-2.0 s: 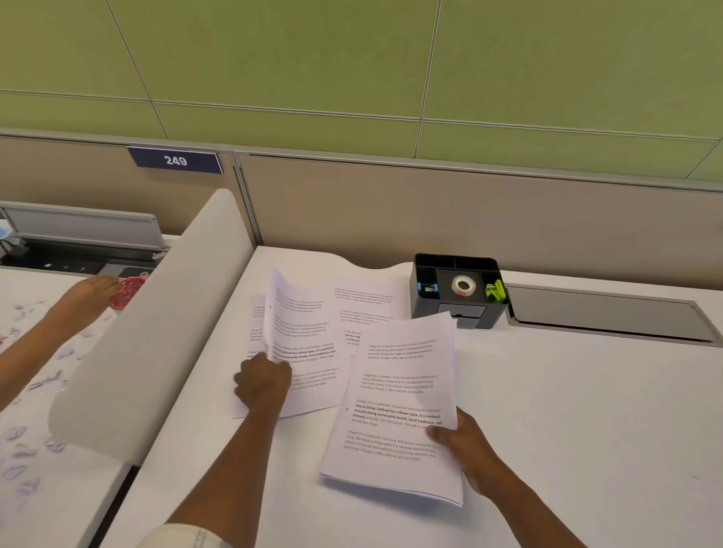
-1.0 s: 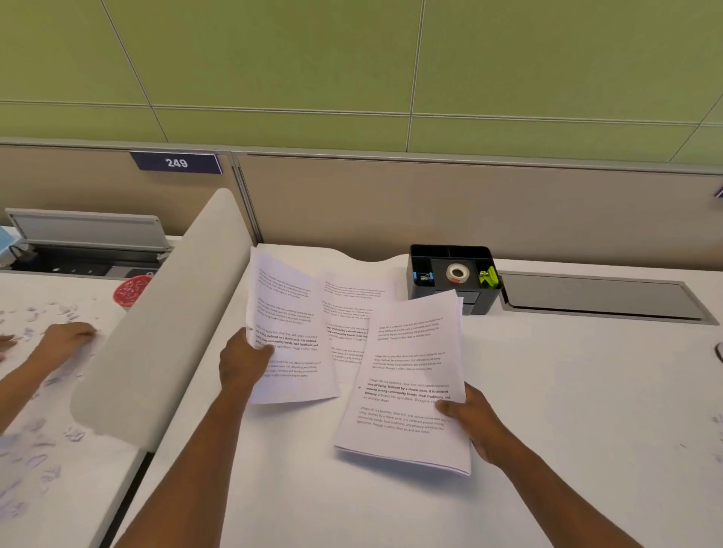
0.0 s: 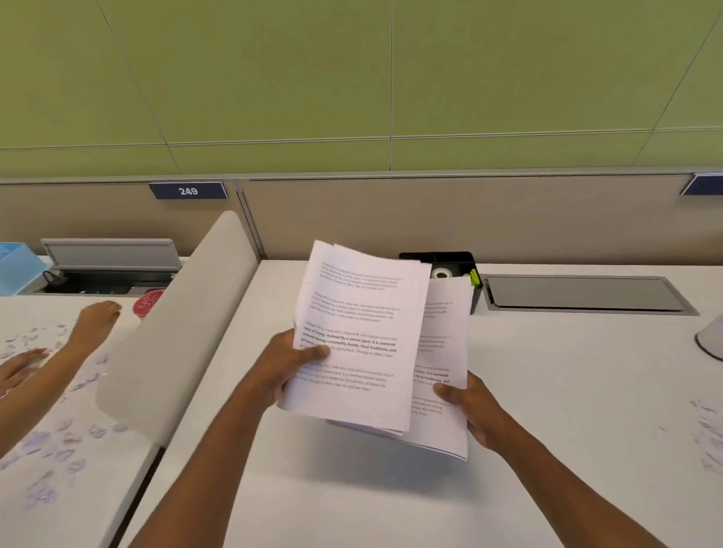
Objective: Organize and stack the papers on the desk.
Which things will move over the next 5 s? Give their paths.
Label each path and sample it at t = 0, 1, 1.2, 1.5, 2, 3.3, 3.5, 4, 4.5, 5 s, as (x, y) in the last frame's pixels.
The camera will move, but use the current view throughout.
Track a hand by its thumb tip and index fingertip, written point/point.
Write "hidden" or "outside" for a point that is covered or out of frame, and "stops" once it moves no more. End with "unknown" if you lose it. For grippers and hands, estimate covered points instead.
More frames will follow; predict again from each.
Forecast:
stack of printed papers: (435, 367) (441, 377) (439, 374) (431, 348) (437, 367) (434, 373) (438, 375) (461, 375) (473, 379) (491, 377)
single printed sheet: (348, 326) (348, 326) (348, 326) (348, 326) (348, 326) (356, 346) (354, 348) (351, 352) (397, 334) (475, 361)
left hand: (333, 356)/(328, 341) (417, 389)/(406, 367) (416, 391)/(411, 371) (411, 377)/(403, 357) (412, 383)/(405, 362) (347, 373)/(320, 361) (350, 378)/(307, 357) (335, 369)/(332, 357) (377, 355)/(378, 341) (451, 378)/(419, 357)
right hand: (432, 391)/(430, 371) (477, 391)/(463, 378) (473, 395)/(463, 377) (467, 381)/(460, 365) (463, 385)/(463, 365) (462, 390)/(458, 373) (464, 390)/(461, 373) (487, 398)/(484, 380) (493, 400)/(491, 380) (528, 398)/(520, 377)

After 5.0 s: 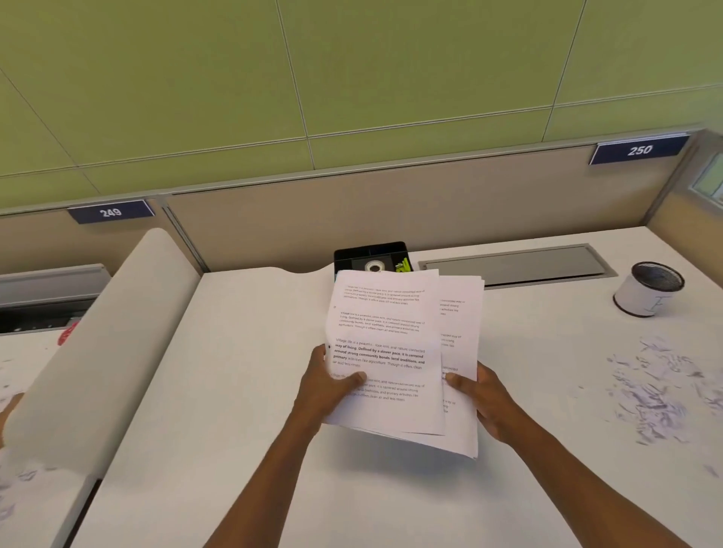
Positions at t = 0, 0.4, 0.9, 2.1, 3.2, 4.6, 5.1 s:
stack of printed papers: (412, 362) (418, 368) (412, 349) (420, 360) (421, 360) (401, 345) (388, 373)
left hand: (366, 369)/(342, 352) (381, 363)/(378, 353) (388, 362)/(375, 343) (398, 377)/(384, 353) (393, 381)/(385, 368) (349, 380)/(351, 382) (331, 352)/(336, 354)
right hand: (444, 378)/(441, 358) (465, 368)/(450, 360) (446, 364)/(445, 353) (456, 365)/(460, 344) (462, 369)/(459, 352) (450, 369)/(453, 344) (444, 337)/(439, 310)

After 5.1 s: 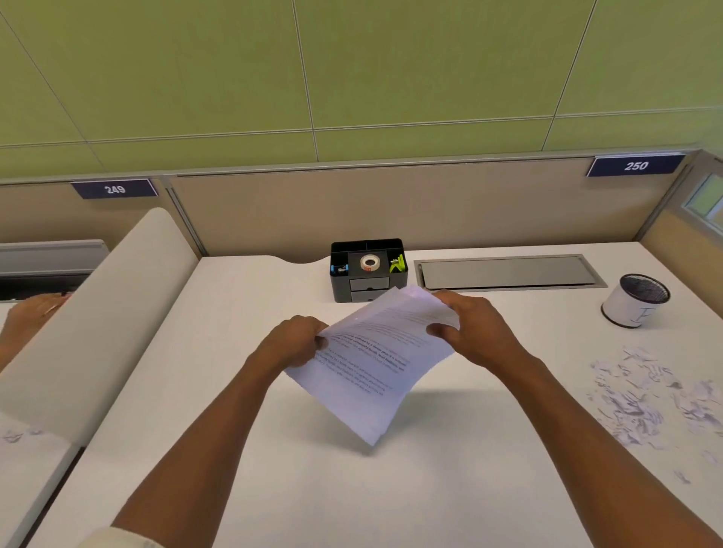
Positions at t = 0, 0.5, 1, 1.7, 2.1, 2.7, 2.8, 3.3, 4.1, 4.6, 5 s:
stack of printed papers: (373, 359) (408, 354) (393, 344) (392, 358) (391, 353) (391, 349) (390, 351) (390, 353) (386, 358) (383, 371) (387, 328)
left hand: (320, 337)/(324, 339) (336, 331)/(324, 305) (339, 358)/(338, 346) (343, 374)/(335, 360) (335, 376)/(330, 367) (329, 378)/(326, 372) (331, 381)/(327, 375) (327, 382)/(324, 376) (323, 385)/(320, 381) (334, 398)/(336, 384) (355, 382)/(351, 368)
right hand: (430, 327)/(426, 301) (448, 331)/(452, 324) (444, 338)/(451, 327) (442, 362)/(455, 342) (448, 367)/(452, 357) (450, 371)/(450, 363) (449, 375)/(449, 367) (449, 375)/(449, 368) (447, 379)/(446, 372) (450, 370)/(472, 351) (407, 377)/(412, 369)

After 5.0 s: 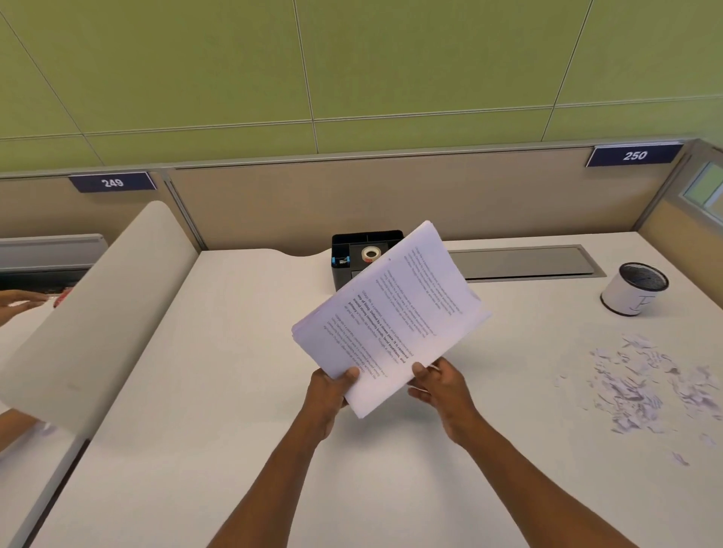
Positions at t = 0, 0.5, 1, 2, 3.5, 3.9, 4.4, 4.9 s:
stack of printed papers: (391, 318) (414, 287) (403, 308) (399, 326) (372, 304) (399, 307) (393, 312) (398, 340)
left hand: (360, 371)/(356, 357) (340, 336)/(349, 326) (351, 322)/(355, 316) (345, 359)/(350, 348) (362, 360)/(367, 351) (317, 315)/(318, 303) (317, 316)/(321, 308) (328, 366)/(332, 359)
right hand: (412, 365)/(416, 357) (430, 335)/(430, 322) (433, 335)/(433, 328) (442, 354)/(439, 345) (423, 352)/(424, 344) (453, 342)/(453, 332) (454, 331)/(455, 329) (456, 361)/(455, 358)

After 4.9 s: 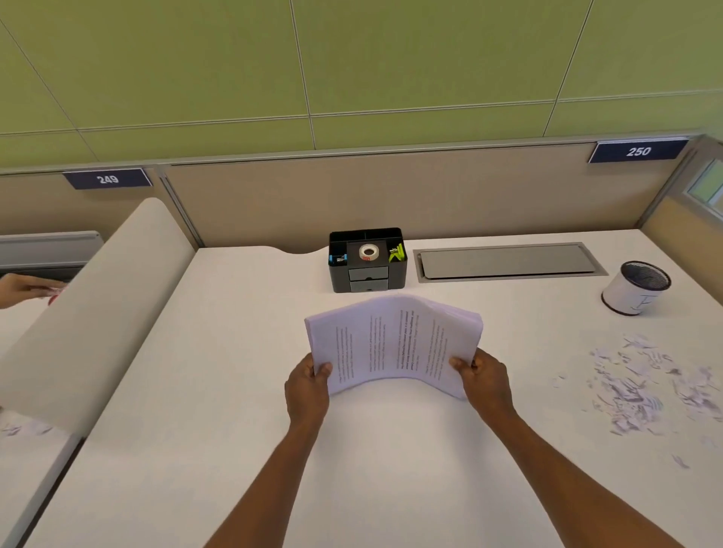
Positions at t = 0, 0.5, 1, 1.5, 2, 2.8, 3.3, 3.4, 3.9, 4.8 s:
stack of printed papers: (394, 340) (387, 339) (387, 344) (382, 340) (377, 345) (325, 313) (273, 313) (269, 312) (279, 298) (283, 287)
left hand: (324, 366)/(327, 359) (318, 372)/(323, 366) (314, 372)/(318, 366) (309, 366)/(315, 360) (298, 346)/(290, 335) (296, 351)/(301, 347) (234, 336)/(236, 329) (229, 331)/(231, 325) (246, 300)/(248, 299) (251, 282)/(251, 283)
right hand: (453, 361)/(452, 359) (452, 362)/(448, 353) (452, 370)/(449, 364) (449, 366)/(445, 361) (439, 373)/(434, 364) (366, 364)/(367, 352) (339, 332)/(346, 320) (334, 327)/(341, 313) (319, 320)/(321, 302) (311, 313)/(320, 300)

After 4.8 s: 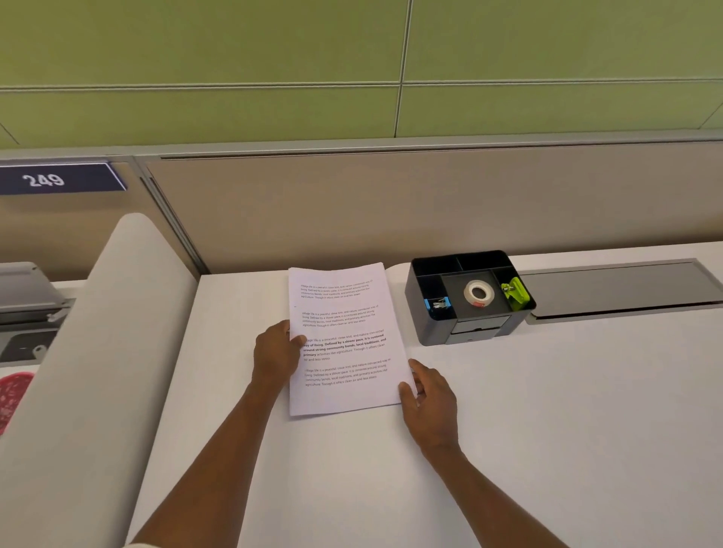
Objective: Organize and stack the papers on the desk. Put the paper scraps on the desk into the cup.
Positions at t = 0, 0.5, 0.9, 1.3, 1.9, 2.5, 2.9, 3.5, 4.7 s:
left hand: (300, 336)/(298, 335) (302, 336)/(283, 326) (299, 335)/(283, 325) (260, 391)/(253, 369) (360, 547)/(326, 509) outside/(628, 533) outside/(716, 479) outside outside
right hand: (404, 386)/(411, 363) (401, 385)/(411, 364) (400, 384)/(411, 363) (428, 396)/(432, 374) (496, 513)/(486, 472) outside/(698, 547) outside outside outside

